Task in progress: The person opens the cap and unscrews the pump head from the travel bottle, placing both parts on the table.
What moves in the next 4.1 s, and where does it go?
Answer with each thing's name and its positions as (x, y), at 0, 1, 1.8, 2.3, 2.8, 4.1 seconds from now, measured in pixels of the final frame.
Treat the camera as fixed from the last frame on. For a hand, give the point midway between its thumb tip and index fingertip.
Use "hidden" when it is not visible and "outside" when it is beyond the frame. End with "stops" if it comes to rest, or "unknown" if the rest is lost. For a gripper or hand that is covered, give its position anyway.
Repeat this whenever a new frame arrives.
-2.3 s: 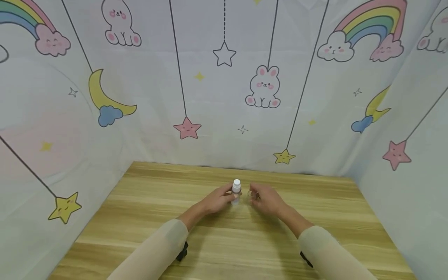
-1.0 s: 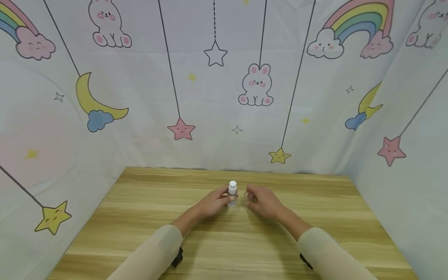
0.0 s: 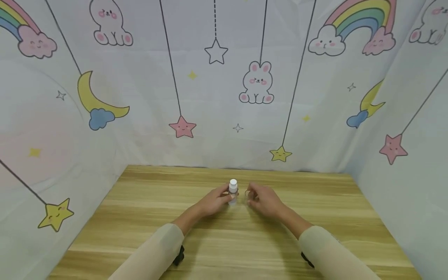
right hand: (244, 197) (243, 196) (243, 198) (242, 196) (238, 192) (225, 186)

